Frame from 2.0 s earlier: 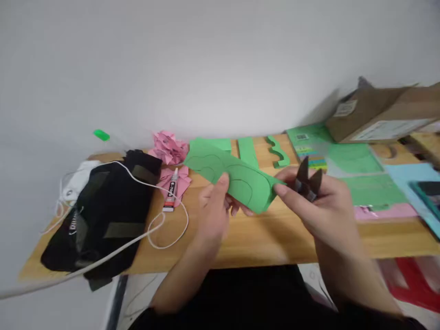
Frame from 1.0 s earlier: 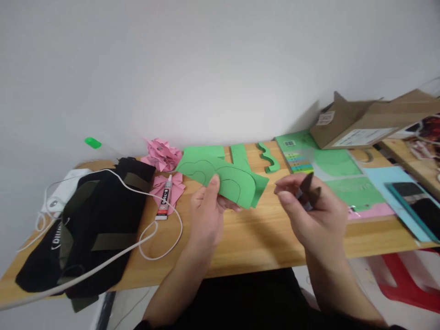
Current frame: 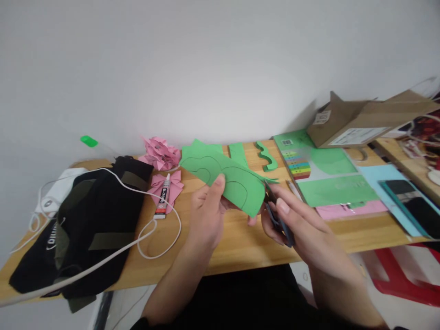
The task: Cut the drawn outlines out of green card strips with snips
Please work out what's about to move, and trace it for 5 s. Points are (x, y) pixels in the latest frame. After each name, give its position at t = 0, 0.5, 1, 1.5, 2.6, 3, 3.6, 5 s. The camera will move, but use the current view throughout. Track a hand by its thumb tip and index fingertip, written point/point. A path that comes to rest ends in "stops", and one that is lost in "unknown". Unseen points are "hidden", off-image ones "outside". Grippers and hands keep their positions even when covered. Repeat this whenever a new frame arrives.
green card strip with drawn outlines: (223, 175) (224, 176) (221, 176) (220, 175) (222, 176) (223, 177) (225, 178) (229, 194)
black snips with blue handles: (278, 214) (286, 217) (279, 212) (276, 206) (276, 206) (276, 207) (277, 208) (291, 233)
left hand: (228, 174)/(232, 178) (229, 186)/(233, 213) (229, 185)/(235, 214) (228, 183)/(234, 214) (228, 185)/(234, 215) (228, 185)/(235, 215) (230, 186)/(234, 218) (234, 206)/(239, 241)
right hand: (275, 202)/(256, 192) (283, 203)/(284, 228) (277, 203)/(283, 230) (276, 201)/(286, 231) (276, 202)/(290, 235) (276, 203)/(291, 234) (277, 204)/(293, 235) (292, 232)/(312, 267)

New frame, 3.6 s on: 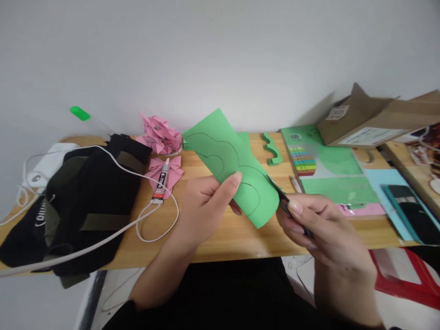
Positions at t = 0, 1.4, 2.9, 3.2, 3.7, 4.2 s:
green card strip with drawn outlines: (232, 167) (238, 185) (264, 226) (266, 219) (263, 173) (257, 161)
black snips with blue handles: (288, 204) (302, 232) (335, 290) (333, 277) (321, 214) (300, 187)
left hand: (237, 176)/(240, 210) (244, 198)/(244, 235) (267, 240)/(261, 286) (271, 237)/(266, 277) (268, 184)/(263, 225) (260, 167)/(261, 198)
right hand: (290, 200)/(302, 233) (306, 232)/(319, 267) (350, 302)/(351, 321) (346, 287)/(348, 310) (326, 210)/(335, 246) (305, 181)/(314, 211)

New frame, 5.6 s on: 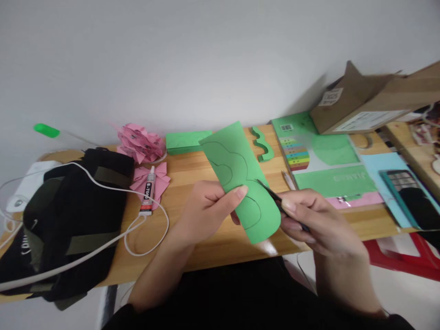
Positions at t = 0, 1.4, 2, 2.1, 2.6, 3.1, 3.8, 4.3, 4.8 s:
green card strip with drawn outlines: (241, 180) (246, 190) (245, 191) (245, 190) (244, 191) (246, 196) (245, 195) (245, 196) (243, 198)
black snips with blue handles: (282, 203) (276, 207) (274, 207) (274, 206) (272, 207) (271, 209) (271, 208) (270, 211) (267, 212)
left hand: (246, 187)/(244, 220) (250, 200)/(239, 229) (249, 198)/(239, 229) (249, 199)/(239, 228) (249, 200)/(239, 229) (249, 204)/(233, 234) (249, 205)/(236, 233) (246, 207)/(234, 235) (246, 209)/(231, 236)
right hand: (283, 201)/(301, 227) (276, 206)/(297, 231) (277, 205)/(302, 235) (276, 205)/(301, 234) (273, 205)/(303, 232) (270, 205)/(298, 233) (272, 205)/(296, 236) (267, 209)/(302, 233) (264, 210)/(299, 233)

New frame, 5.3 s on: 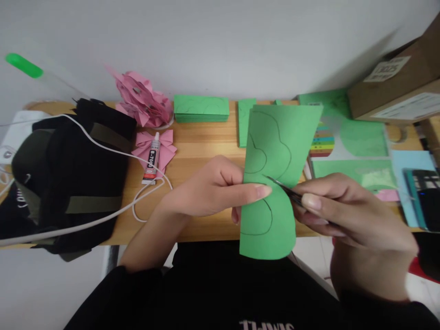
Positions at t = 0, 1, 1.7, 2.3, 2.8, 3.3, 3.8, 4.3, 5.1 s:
green card strip with drawn outlines: (273, 179) (267, 186) (264, 187) (261, 185) (268, 204) (269, 204) (263, 192) (263, 187) (280, 197)
black snips with blue handles: (298, 197) (293, 202) (290, 203) (351, 198) (331, 205) (332, 201) (301, 184) (300, 180) (315, 185)
left hand: (272, 194)/(252, 217) (268, 199)/(241, 221) (273, 199)/(242, 222) (268, 197)/(246, 221) (269, 222)/(248, 237) (271, 217)/(251, 238) (267, 199)/(246, 223) (268, 194)/(250, 215) (296, 175)/(257, 207)
right hand: (300, 197)/(333, 227) (298, 204)/(316, 232) (295, 201)/(311, 229) (367, 204)/(314, 204) (281, 205)/(308, 225) (282, 197)/(299, 214) (268, 189)/(296, 211) (268, 184)/(303, 204) (282, 193)/(283, 195)

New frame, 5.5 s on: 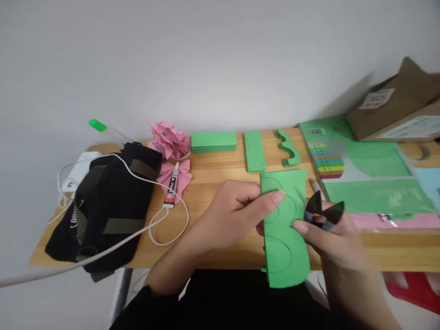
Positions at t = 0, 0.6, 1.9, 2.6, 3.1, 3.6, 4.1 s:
green card strip with drawn outlines: (285, 225) (281, 223) (279, 225) (278, 221) (249, 183) (258, 198) (262, 200)
black snips with blue handles: (321, 218) (316, 214) (309, 211) (314, 207) (311, 211) (298, 219) (298, 218)
left hand: (287, 193)/(264, 226) (285, 204)/(270, 225) (285, 218)/(272, 228) (278, 204)/(271, 214) (250, 170)/(240, 182) (254, 179)/(245, 193) (258, 181)/(248, 196)
right hand: (289, 223)/(298, 230) (288, 219)/(302, 231) (284, 218)/(298, 235) (293, 211)/(294, 218) (315, 207)/(286, 199) (298, 218)/(276, 207) (296, 216)/(269, 212)

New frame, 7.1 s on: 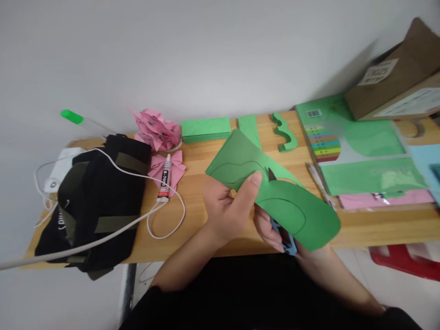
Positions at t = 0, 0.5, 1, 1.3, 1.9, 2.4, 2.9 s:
left hand: (258, 174)/(263, 190) (259, 171)/(259, 194) (260, 171)/(254, 196) (258, 170)/(252, 201) (256, 171)/(256, 196) (253, 173)/(257, 189) (253, 170)/(256, 194)

